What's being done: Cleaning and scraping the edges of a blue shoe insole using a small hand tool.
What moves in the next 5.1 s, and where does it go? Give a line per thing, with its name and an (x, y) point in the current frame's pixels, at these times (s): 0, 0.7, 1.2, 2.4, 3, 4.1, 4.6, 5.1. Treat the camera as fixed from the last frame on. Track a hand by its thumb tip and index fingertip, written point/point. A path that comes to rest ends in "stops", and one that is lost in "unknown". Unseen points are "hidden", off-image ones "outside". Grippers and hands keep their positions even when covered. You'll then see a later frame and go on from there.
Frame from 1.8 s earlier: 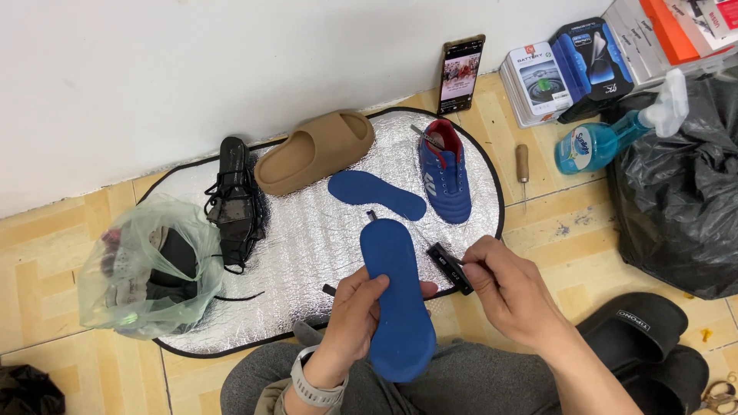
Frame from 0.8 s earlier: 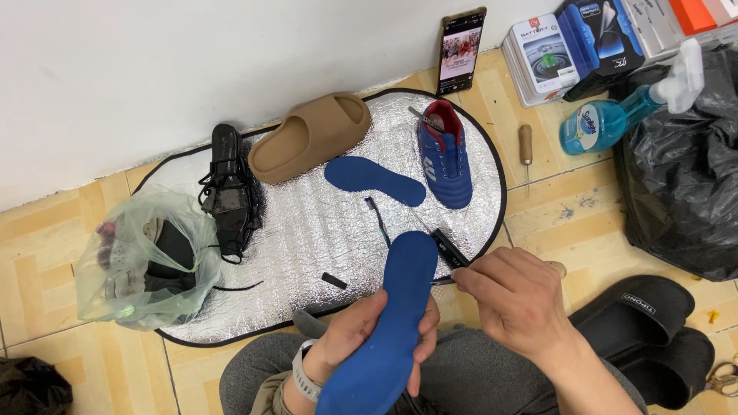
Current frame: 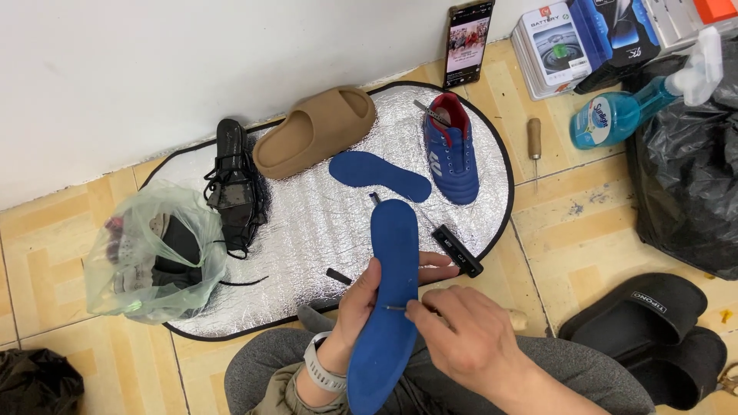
blue shoe insole: (392, 303) (378, 316) (379, 322) (392, 322) stops
wooden-handled metal scraping tool: (457, 315) (512, 271) (514, 285) (495, 296) (494, 300) (484, 294) (482, 294) (485, 303)
left hand: (372, 258)/(430, 249) (376, 276)/(417, 301) (373, 280)/(414, 313) (374, 289)/(425, 307) (372, 287)/(421, 312) (372, 292)/(426, 307) (370, 297)/(425, 304) (372, 294)/(423, 315)
right hand: (415, 313)/(410, 307) (469, 263)/(458, 260) (465, 277)/(455, 268) (452, 280)/(448, 269) (449, 280)/(445, 268) (454, 279)/(445, 267) (456, 281)/(446, 269) (447, 295)/(442, 278)

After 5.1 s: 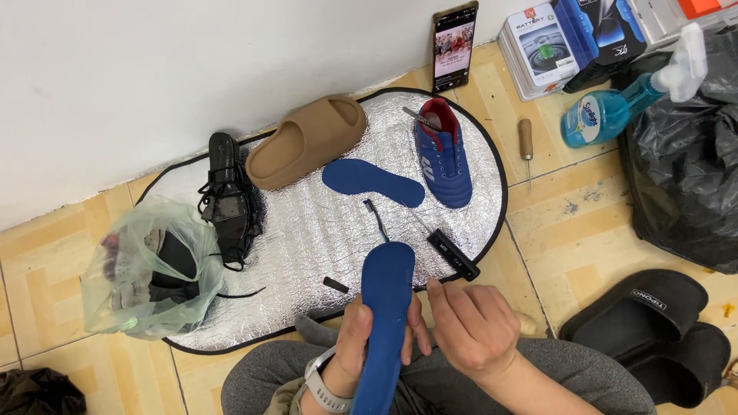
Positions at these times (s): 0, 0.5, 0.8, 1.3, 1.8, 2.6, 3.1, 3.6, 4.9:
wooden-handled metal scraping tool: (475, 307) (468, 307) (467, 306) (476, 296) (476, 287) (476, 285) (475, 285) (475, 285) (472, 290)
left hand: (362, 301)/(414, 320) (363, 301)/(417, 319) (359, 300)/(416, 317) (363, 303)/(418, 321) (360, 301)/(414, 306) (359, 295)/(415, 314) (363, 296)/(417, 312) (363, 296)/(418, 304) (359, 296)/(413, 303)
right hand: (437, 299)/(432, 283) (423, 298)/(427, 285) (420, 300)/(425, 286) (442, 281)/(436, 277) (443, 279)/(434, 268) (447, 279)/(436, 267) (446, 277)/(435, 265) (447, 281)/(435, 268) (432, 286)/(429, 276)

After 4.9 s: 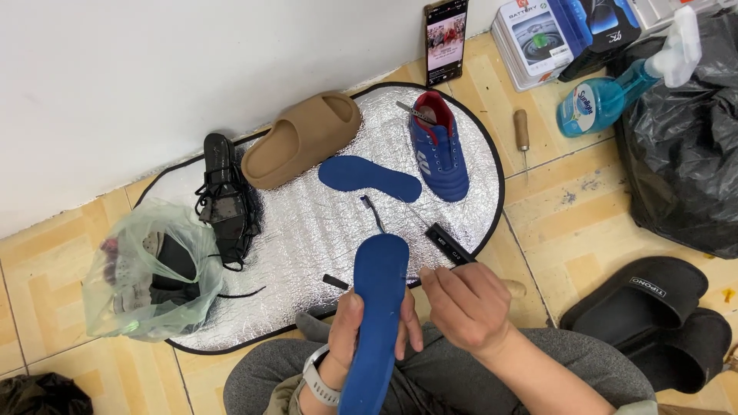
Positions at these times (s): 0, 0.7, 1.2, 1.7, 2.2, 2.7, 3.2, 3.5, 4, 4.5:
right hand: (426, 281)/(422, 271) (434, 271)/(423, 263) (437, 261)/(428, 258) (435, 276)/(424, 267) (426, 281)/(418, 273) (428, 282)/(418, 273) (431, 272)/(420, 268) (427, 278)/(418, 273) (430, 269)/(419, 265) (437, 266)/(426, 263)

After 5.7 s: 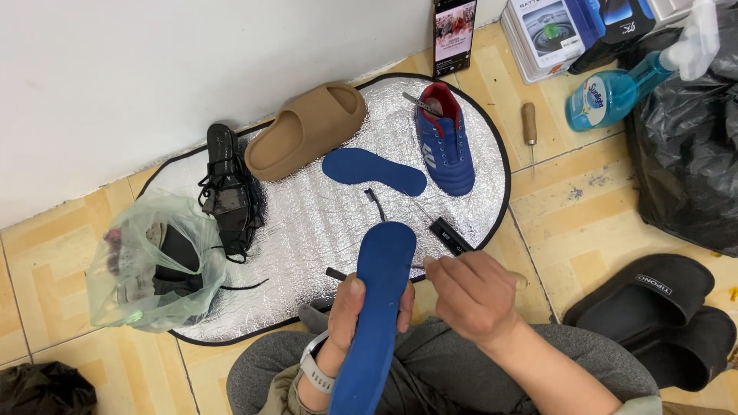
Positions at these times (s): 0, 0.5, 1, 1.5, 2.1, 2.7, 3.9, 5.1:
blue shoe insole: (377, 316) (380, 319) (375, 319) (364, 315) (373, 357) (366, 394) (379, 385) (380, 395)
wooden-handled metal scraping tool: (469, 273) (472, 272) (471, 282) (472, 282) (525, 320) (537, 393) (526, 377) (522, 369)
left hand: (357, 278)/(410, 304) (361, 280)/(413, 304) (356, 279)/(407, 290) (357, 267)/(402, 288) (363, 303)/(419, 320) (346, 336)/(411, 363) (357, 344)/(420, 359) (356, 354)/(418, 383)
right hand: (436, 267)/(428, 260) (442, 263)/(432, 262) (433, 282)/(427, 274) (434, 278)/(428, 273) (476, 307)/(468, 300) (465, 373)/(457, 363) (461, 358)/(459, 350) (473, 352)/(459, 338)

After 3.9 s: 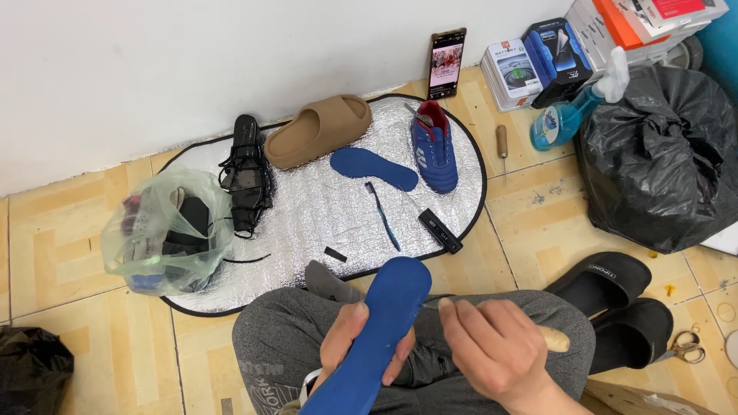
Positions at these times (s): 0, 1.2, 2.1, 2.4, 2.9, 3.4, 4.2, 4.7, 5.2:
blue shoe insole: (374, 344) (375, 350) (371, 350) (372, 351) (373, 351) (374, 350) (375, 351) (371, 337) (378, 308)
wooden-handled metal scraping tool: (496, 323) (493, 320) (475, 329) (480, 321) (480, 320) (480, 325) (483, 316) (474, 319) (444, 323)
left hand: (357, 305)/(409, 325) (357, 312)/(407, 343) (358, 306)/(404, 319) (360, 309)/(407, 325) (357, 309)/(405, 323) (358, 309)/(407, 327) (361, 309)/(410, 320) (360, 295)/(403, 306) (355, 293)/(373, 263)
right hand: (445, 312)/(444, 305) (454, 311)/(444, 298) (432, 324)/(427, 315) (432, 314)/(432, 305) (435, 314)/(432, 306) (434, 317)/(431, 310) (440, 300)/(437, 300) (453, 316)/(434, 308) (405, 330)/(403, 315)

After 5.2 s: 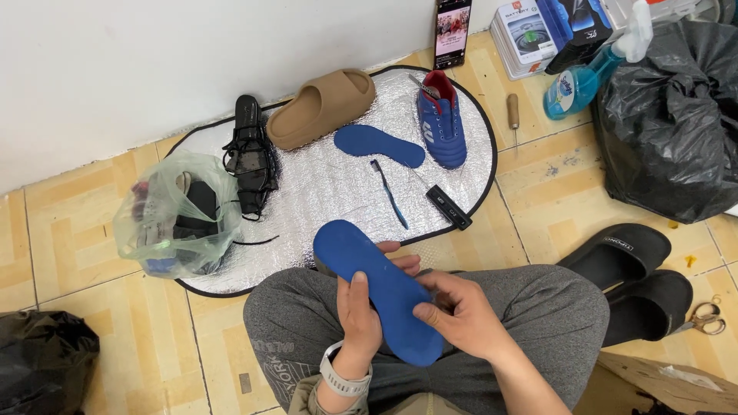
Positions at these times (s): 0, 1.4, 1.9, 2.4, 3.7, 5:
blue shoe insole: (384, 288) (433, 302) (425, 245) stops
wooden-handled metal scraping tool: (452, 302) (498, 272) (469, 300) (463, 289) (460, 290) (463, 298)
left hand: (360, 273)/(378, 243) (386, 296)/(403, 278) (409, 289)/(401, 248) (408, 296)/(399, 256) (409, 301)/(400, 260) (410, 300)/(401, 262)
right hand: (413, 310)/(410, 295) (471, 286)/(466, 274) (425, 289)/(421, 277) (418, 283)/(414, 269) (418, 287)/(412, 272) (419, 292)/(415, 278)

